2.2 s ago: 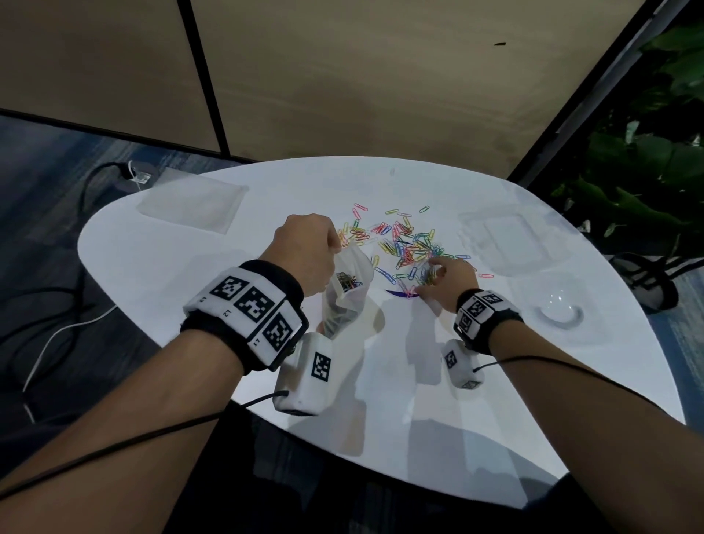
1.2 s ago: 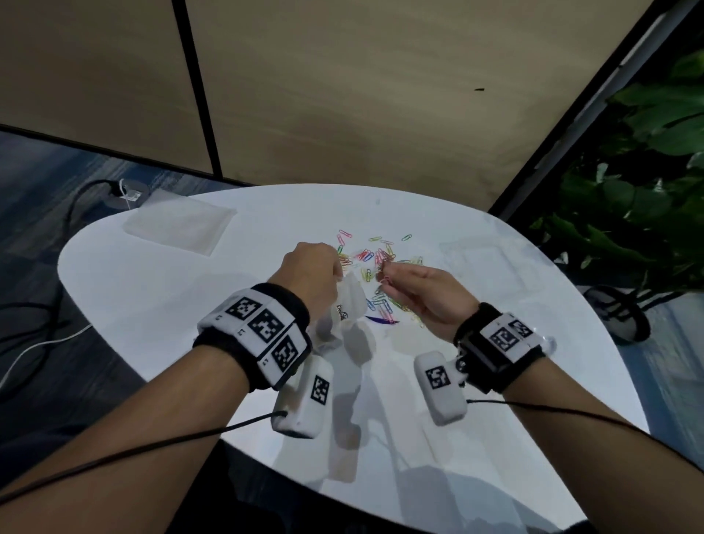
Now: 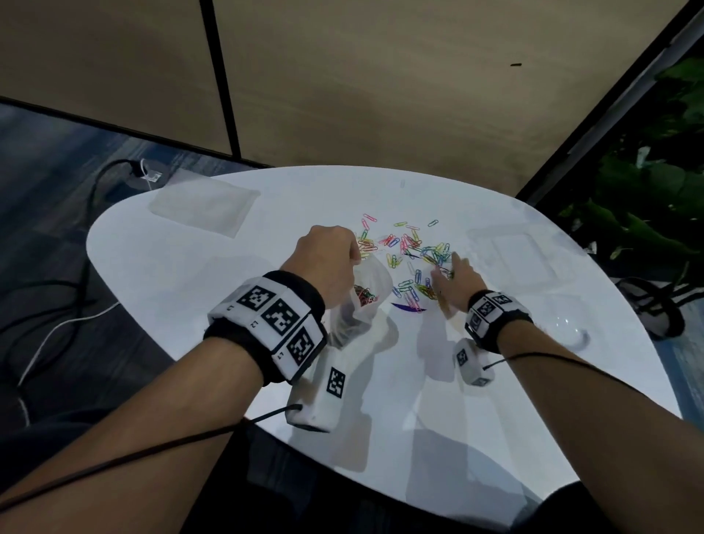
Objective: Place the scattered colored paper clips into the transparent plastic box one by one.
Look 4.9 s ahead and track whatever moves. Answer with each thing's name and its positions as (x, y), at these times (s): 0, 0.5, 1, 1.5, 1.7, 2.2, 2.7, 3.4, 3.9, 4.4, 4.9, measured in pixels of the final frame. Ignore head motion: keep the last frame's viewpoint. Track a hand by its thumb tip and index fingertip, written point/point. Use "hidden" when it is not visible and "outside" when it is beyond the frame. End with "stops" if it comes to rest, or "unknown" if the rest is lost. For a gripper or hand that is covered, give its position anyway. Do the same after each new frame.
small clear zip bag of paper clips: (360, 299) (370, 299) (367, 300) (357, 315) (359, 299) (350, 299) (352, 298) (347, 306) (332, 292) (326, 289) (333, 290)
bunch of colored paper clips: (412, 260) (409, 264) (431, 271) (409, 268) (409, 268) (400, 265) (401, 261) (373, 258) (399, 262) (388, 252) (390, 251)
left hand: (340, 259)/(357, 261) (354, 260)/(369, 262) (353, 259)/(364, 263) (354, 261)/(363, 266) (337, 259)/(352, 261) (330, 259)/(341, 257) (331, 256)/(344, 259) (330, 257)/(343, 257) (311, 252)/(323, 253) (310, 250)/(321, 250) (317, 252)/(329, 251)
right hand: (434, 272)/(455, 254) (438, 274)/(428, 273) (421, 243)/(419, 242) (373, 282)/(357, 281) (427, 259)/(419, 247) (408, 298)/(432, 264) (421, 286)/(422, 284) (359, 275)/(350, 264) (417, 309)/(440, 274) (388, 277)/(406, 258) (426, 267)/(421, 269)

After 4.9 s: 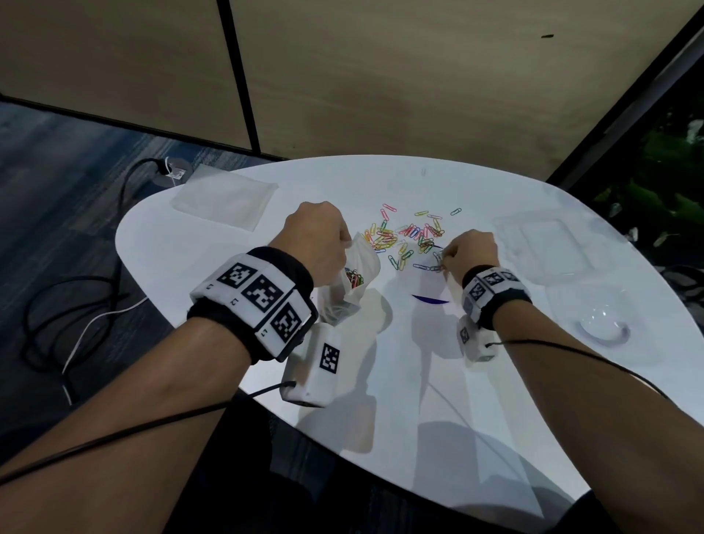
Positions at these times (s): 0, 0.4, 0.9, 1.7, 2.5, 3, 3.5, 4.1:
small clear zip bag of paper clips: (351, 282) (353, 280) (347, 283) (336, 263) (346, 270) (347, 267) (338, 262) (300, 261)
bunch of colored paper clips: (410, 241) (409, 236) (356, 252) (393, 226) (396, 238) (366, 210) (394, 232) (374, 243)
left hand: (334, 244)/(347, 242) (338, 245)/(350, 243) (335, 239)/(349, 241) (318, 223)/(334, 226) (331, 229)/(346, 233) (330, 230)/(345, 235) (314, 229)/(329, 238) (270, 224)/(286, 231)
right hand: (449, 258)/(444, 260) (424, 204)/(415, 200) (362, 259)/(355, 252) (406, 184)/(417, 178) (429, 243)/(418, 247) (372, 239)/(366, 235) (455, 240)/(476, 232) (367, 227)/(378, 208)

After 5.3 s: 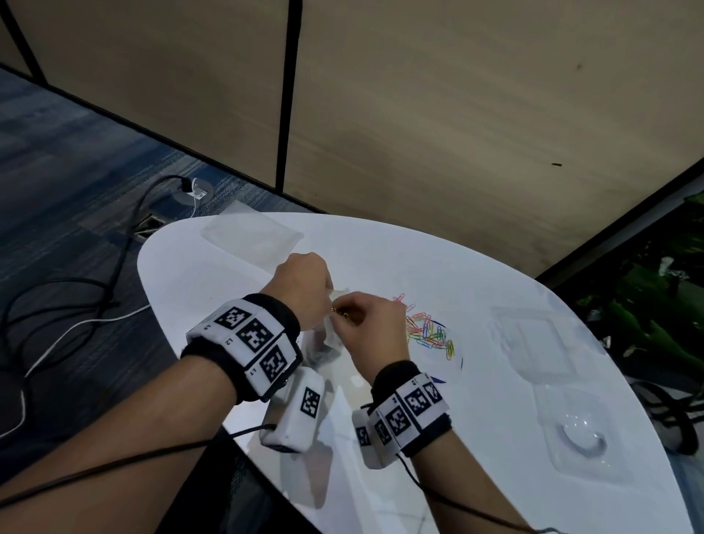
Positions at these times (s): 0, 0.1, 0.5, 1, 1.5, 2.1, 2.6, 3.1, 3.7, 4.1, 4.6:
small clear zip bag of paper clips: (322, 338) (321, 340) (316, 319) (315, 320) (346, 323) (338, 337) (333, 318) (342, 320) (347, 319) (334, 335) (335, 317)
bunch of colored paper clips: (426, 329) (426, 329) (397, 321) (431, 326) (415, 331) (432, 323) (432, 330) (415, 332) (368, 305) (433, 338) (423, 333)
left hand: (317, 292)/(328, 294) (318, 294)/(329, 299) (294, 284)/(306, 288) (297, 283)/(307, 283) (328, 291)/(335, 289) (335, 297)/(344, 299) (318, 289)/(325, 289) (326, 292)/(331, 289) (332, 291)/(338, 295) (329, 298)/(338, 308) (316, 287)/(324, 289)
right hand: (336, 312)/(330, 310) (334, 317)/(327, 328) (398, 295)/(399, 291) (394, 340)/(378, 309) (413, 315)/(415, 312) (352, 319)/(335, 321) (372, 341)/(367, 311) (428, 333)/(423, 343) (378, 297)/(375, 290) (350, 318)/(342, 333) (442, 327)/(445, 323)

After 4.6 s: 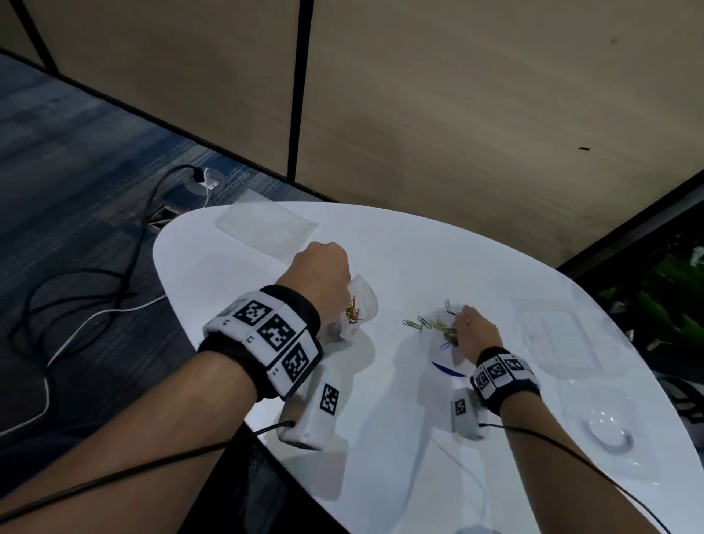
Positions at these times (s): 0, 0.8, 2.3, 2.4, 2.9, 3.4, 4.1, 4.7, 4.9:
small clear zip bag of paper clips: (354, 309) (363, 312) (361, 312) (361, 312) (361, 313) (364, 314) (370, 316) (367, 317) (364, 316)
bunch of colored paper clips: (441, 326) (448, 327) (418, 322) (416, 302) hidden hidden (434, 298) (364, 323) (361, 320)
left hand: (334, 278)/(342, 281) (344, 284)/(350, 283) (344, 284)/(348, 282) (345, 283)/(348, 281) (342, 284)/(348, 283) (345, 286)/(351, 286) (347, 289)/(353, 301) (347, 288)/(352, 298) (348, 287)/(352, 286)
right hand: (462, 320)/(464, 315) (456, 351)/(449, 357) (427, 321)/(444, 310) (411, 311)/(423, 294) (441, 363)/(436, 330) (450, 355)/(447, 365) (433, 296)/(432, 286) (447, 321)/(454, 320) (442, 344)/(446, 350)

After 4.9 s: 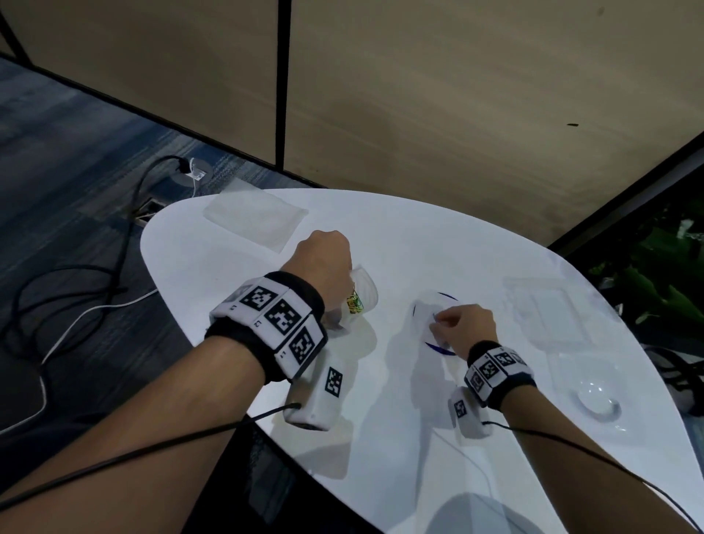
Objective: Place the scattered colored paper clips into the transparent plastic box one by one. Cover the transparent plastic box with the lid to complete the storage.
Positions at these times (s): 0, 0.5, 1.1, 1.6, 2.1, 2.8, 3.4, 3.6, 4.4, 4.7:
small clear zip bag of paper clips: (356, 299) (374, 307) (395, 314) (404, 324) (414, 331) (437, 348) (475, 392) (491, 398) (460, 389) (419, 362)
bunch of colored paper clips: (353, 303) (365, 308) (379, 316) (386, 324) (391, 328) (412, 340) (455, 368) (448, 390) (426, 385) (396, 364)
left hand: (339, 271)/(343, 270) (349, 273)/(356, 275) (360, 281)/(369, 284) (369, 292)/(378, 292) (372, 306)/(382, 294) (393, 296)/(405, 308) (442, 320)/(453, 334) (423, 329)/(447, 322) (389, 323)/(384, 326) (358, 296)/(355, 304)
right hand: (436, 324)/(439, 330) (451, 351)/(447, 356) (460, 387)/(462, 384) (460, 364)/(453, 362) (470, 362)/(469, 363) (458, 370)/(464, 378) (438, 373)/(436, 372) (451, 348)/(444, 352) (405, 318)/(405, 315) (431, 324)/(429, 322)

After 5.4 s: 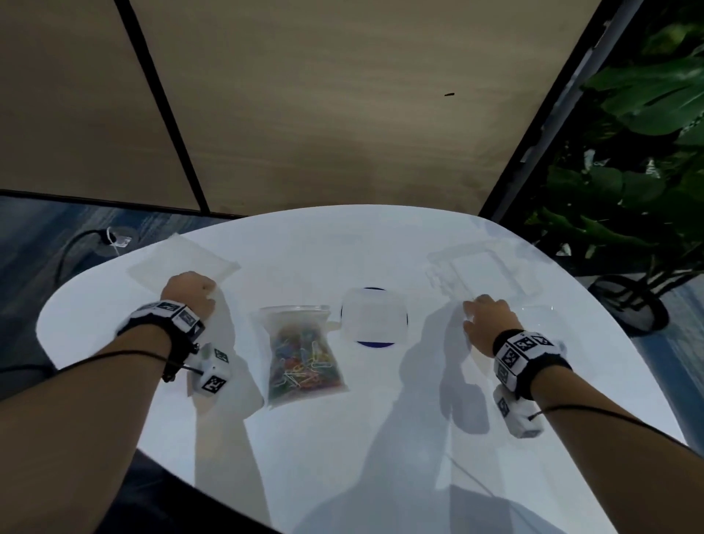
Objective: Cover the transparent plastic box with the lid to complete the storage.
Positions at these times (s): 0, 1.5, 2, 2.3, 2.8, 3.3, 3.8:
clear plastic box: (477, 276) (412, 331) (397, 343) (399, 338) (412, 349) (413, 362) (412, 362)
clear domed plastic lid: (546, 328) (533, 299) (408, 321) (410, 320) (422, 336) (423, 355) (425, 352)
left hand: (209, 299)/(210, 285) (391, 312)/(407, 279) (344, 312)/(353, 301) (369, 323)/(356, 301) (382, 333)/(372, 332) (373, 349)/(370, 348) (380, 353)/(363, 347)
right hand: (467, 318)/(467, 312) (565, 294)/(575, 290) (439, 329)/(436, 315) (443, 322)/(445, 317) (460, 347)/(471, 338) (460, 365)/(473, 366) (464, 364)/(474, 361)

